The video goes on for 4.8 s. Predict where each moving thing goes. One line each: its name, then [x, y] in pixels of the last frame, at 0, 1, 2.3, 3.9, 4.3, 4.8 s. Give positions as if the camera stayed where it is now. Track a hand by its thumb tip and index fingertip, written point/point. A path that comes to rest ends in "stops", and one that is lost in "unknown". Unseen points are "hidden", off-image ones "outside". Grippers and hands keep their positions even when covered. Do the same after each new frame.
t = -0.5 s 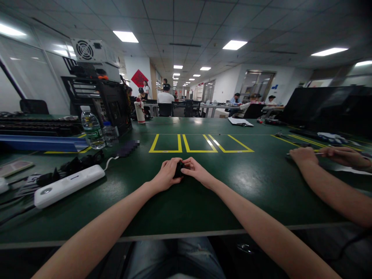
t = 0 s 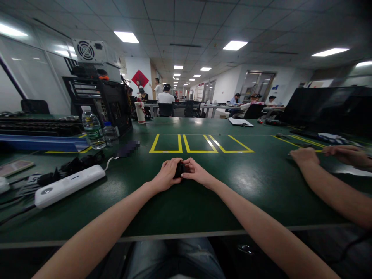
small black plastic housing: [179, 169] [178, 169] [179, 170] [176, 165] [168, 176] [83, 209]
small black plastic cap: hidden hidden hidden [193, 168] [177, 177] hidden
left hand: [181, 178]/[184, 163] [182, 178]/[184, 162] [182, 178]/[185, 162] [182, 172]/[179, 160] [172, 186]/[174, 169] [89, 214]/[97, 187]
right hand: [183, 175]/[182, 165] [183, 170]/[182, 164] [183, 170]/[183, 164] [189, 174]/[190, 166] [177, 185]/[175, 172] [89, 215]/[90, 195]

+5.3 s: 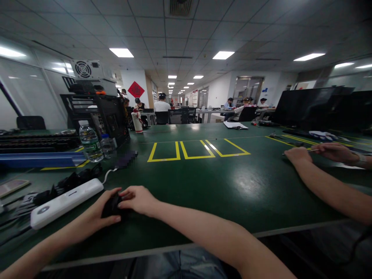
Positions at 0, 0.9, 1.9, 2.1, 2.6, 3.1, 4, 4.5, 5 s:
small black plastic housing: [112, 206] [178, 177] stops
left hand: [116, 212]/[120, 189] [183, 187]/[185, 169] [181, 187]/[182, 170] stops
right hand: [110, 213]/[112, 200] [183, 180]/[180, 171] [181, 177]/[179, 173] [181, 178]/[179, 175] [181, 178]/[180, 174] [180, 179]/[180, 175] [180, 182]/[180, 174] [180, 179]/[180, 174] [181, 178]/[180, 173]

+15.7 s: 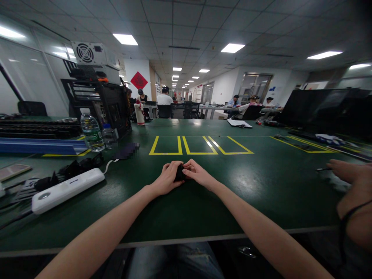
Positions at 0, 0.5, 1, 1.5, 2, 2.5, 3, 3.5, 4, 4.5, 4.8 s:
right hand: [184, 171]/[184, 168] [184, 178]/[184, 168] [184, 172]/[183, 169] [184, 170]/[184, 168] [184, 176]/[184, 169] [184, 173]/[184, 168] [184, 173]/[184, 169] [183, 177]/[184, 169] [184, 177]/[184, 169] [184, 173]/[183, 168] [184, 179]/[184, 169]

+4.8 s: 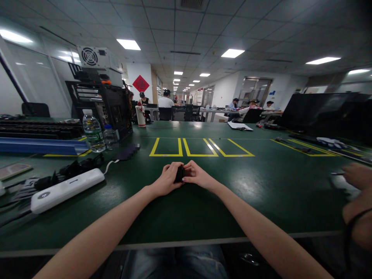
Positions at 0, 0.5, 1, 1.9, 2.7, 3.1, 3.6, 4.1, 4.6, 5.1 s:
right hand: [184, 179]/[185, 170] [185, 174]/[183, 169] [184, 173]/[183, 169] [184, 177]/[184, 170] [184, 176]/[184, 170] [184, 174]/[183, 168] stops

